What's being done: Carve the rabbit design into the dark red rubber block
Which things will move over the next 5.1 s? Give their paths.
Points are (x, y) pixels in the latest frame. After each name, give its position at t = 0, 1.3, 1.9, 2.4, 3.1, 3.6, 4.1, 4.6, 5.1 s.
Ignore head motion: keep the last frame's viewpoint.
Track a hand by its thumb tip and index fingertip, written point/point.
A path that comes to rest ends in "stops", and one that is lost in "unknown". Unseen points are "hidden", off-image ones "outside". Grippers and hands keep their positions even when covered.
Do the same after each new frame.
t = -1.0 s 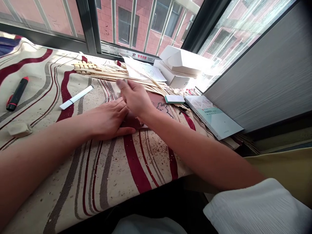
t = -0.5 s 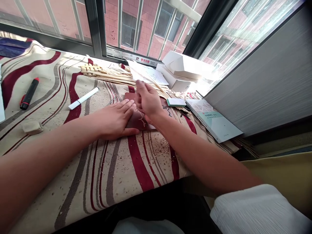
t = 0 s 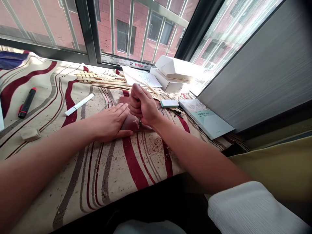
right hand: (131, 79)/(138, 98) (144, 86)/(145, 99) (143, 81)/(146, 97) (126, 80)/(134, 98) (149, 87)/(150, 100) (142, 82)/(145, 101) (140, 79)/(143, 96) (133, 82)/(138, 98) (148, 83)/(147, 99)

